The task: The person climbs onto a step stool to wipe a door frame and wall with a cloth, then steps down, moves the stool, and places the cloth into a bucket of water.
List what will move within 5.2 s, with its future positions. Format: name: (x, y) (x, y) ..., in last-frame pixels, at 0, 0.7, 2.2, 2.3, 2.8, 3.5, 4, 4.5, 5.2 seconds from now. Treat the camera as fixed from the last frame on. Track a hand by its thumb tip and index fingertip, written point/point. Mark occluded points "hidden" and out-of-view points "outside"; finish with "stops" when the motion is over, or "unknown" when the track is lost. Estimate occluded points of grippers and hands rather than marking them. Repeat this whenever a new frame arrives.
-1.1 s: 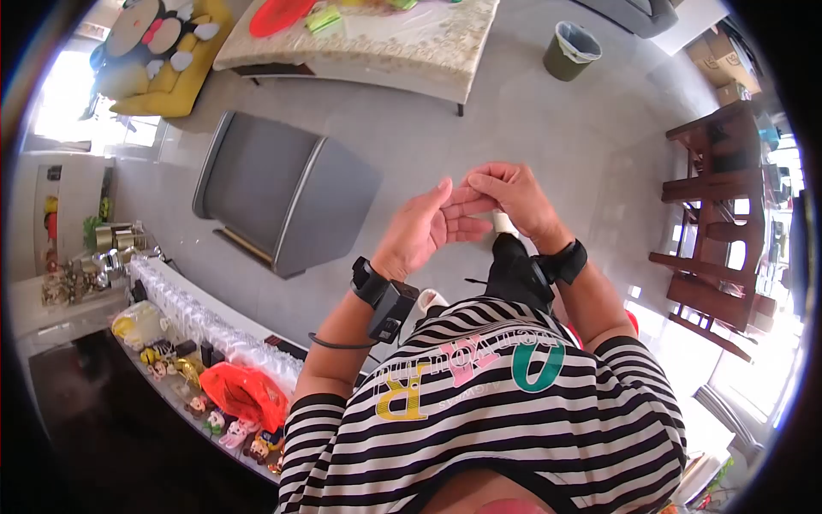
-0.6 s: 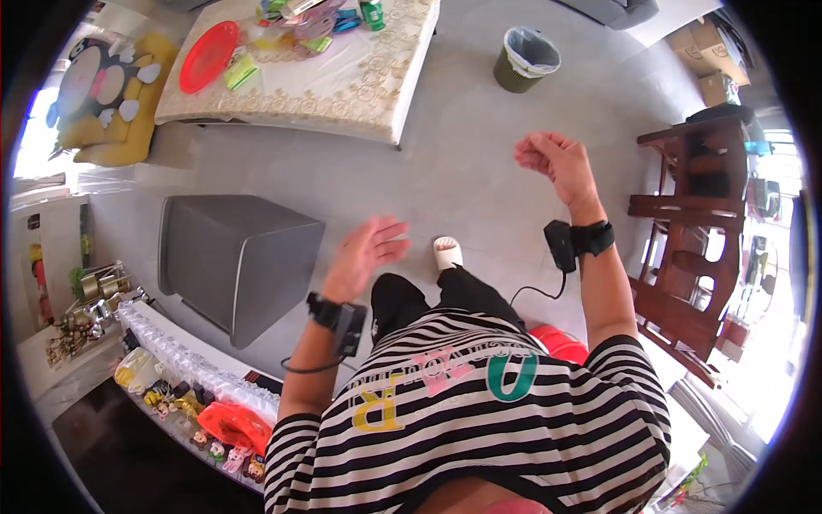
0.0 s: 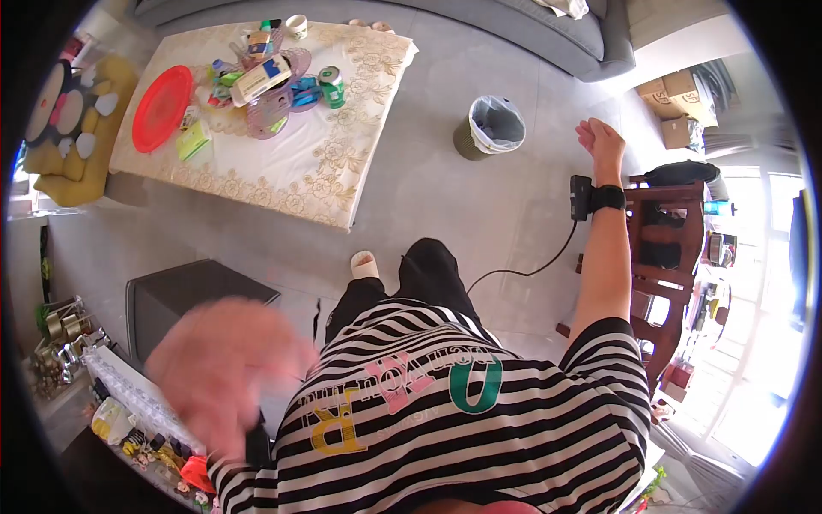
left hand: (240, 409)/(270, 381) outside (546, 17)/outside (551, 17)/outside outside (542, 51)/outside outside outside outside
right hand: (590, 118)/(586, 118) (539, 93)/(539, 94) (553, 91)/(547, 89) (555, 90)/(551, 87) (552, 84)/(558, 96) (512, 96)/(513, 101) (409, 107)/(412, 108) (353, 339)/(353, 334) (374, 468)/(372, 465)

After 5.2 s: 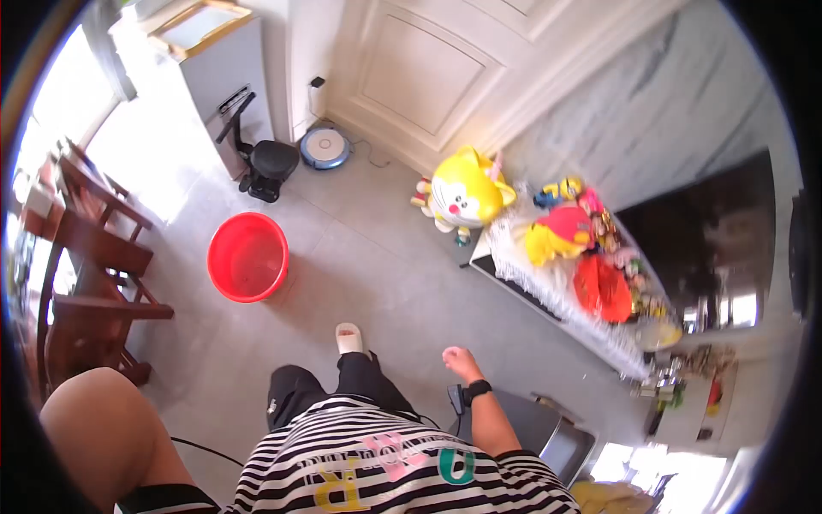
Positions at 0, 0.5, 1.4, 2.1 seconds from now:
pale wet cloth: hidden hidden (269, 272) (253, 282)
right hand: (447, 346)/(446, 349) (352, 254)/(354, 251) (276, 271)/(276, 264) (261, 268)/(263, 263)

